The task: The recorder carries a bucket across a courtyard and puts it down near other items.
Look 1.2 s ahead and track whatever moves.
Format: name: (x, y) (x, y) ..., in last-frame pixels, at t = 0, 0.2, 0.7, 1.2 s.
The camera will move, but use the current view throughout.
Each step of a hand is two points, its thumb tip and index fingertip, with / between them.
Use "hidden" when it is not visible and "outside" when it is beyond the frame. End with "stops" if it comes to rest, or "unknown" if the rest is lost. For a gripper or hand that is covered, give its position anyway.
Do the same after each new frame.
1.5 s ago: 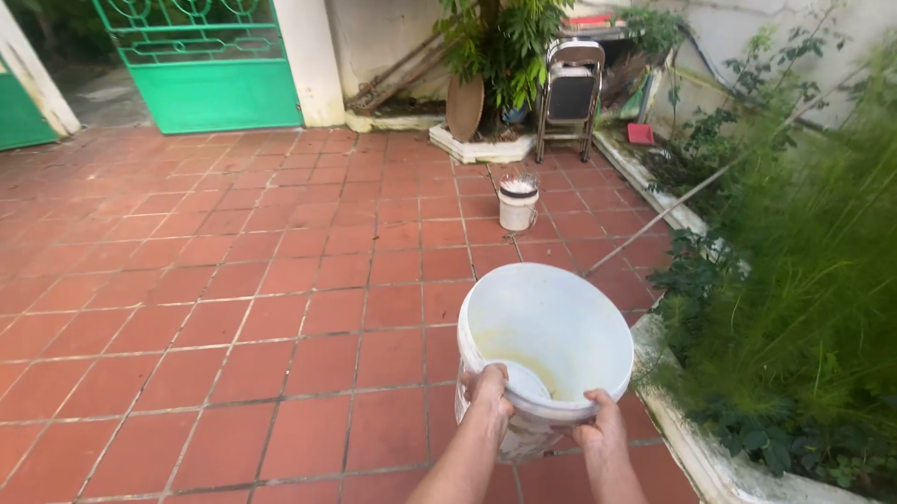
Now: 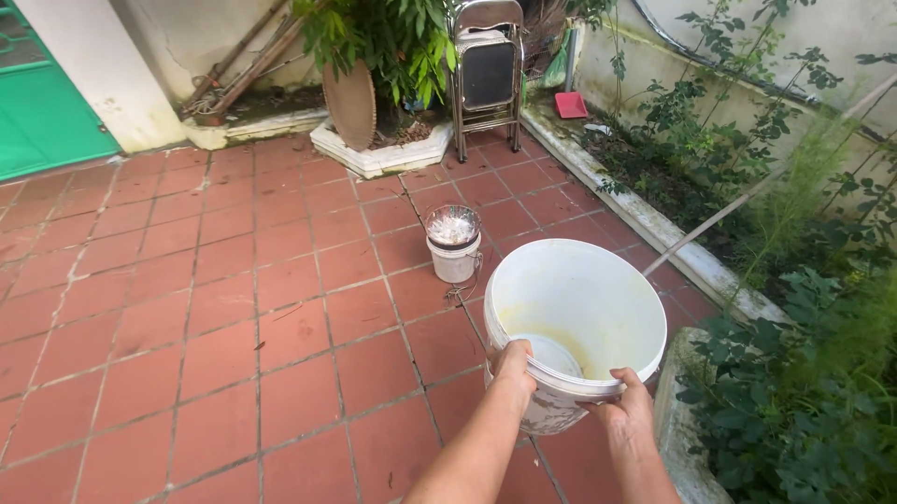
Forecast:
large white plastic bucket: (573, 330) (568, 300) (570, 240) (573, 225)
left hand: (531, 351)/(502, 337) (529, 318)/(500, 309) (535, 263)/(517, 252) (532, 235)/(523, 226)
right hand: (615, 370)/(607, 371) (604, 338)/(598, 342) (597, 273)/(607, 270) (587, 262)/(591, 264)

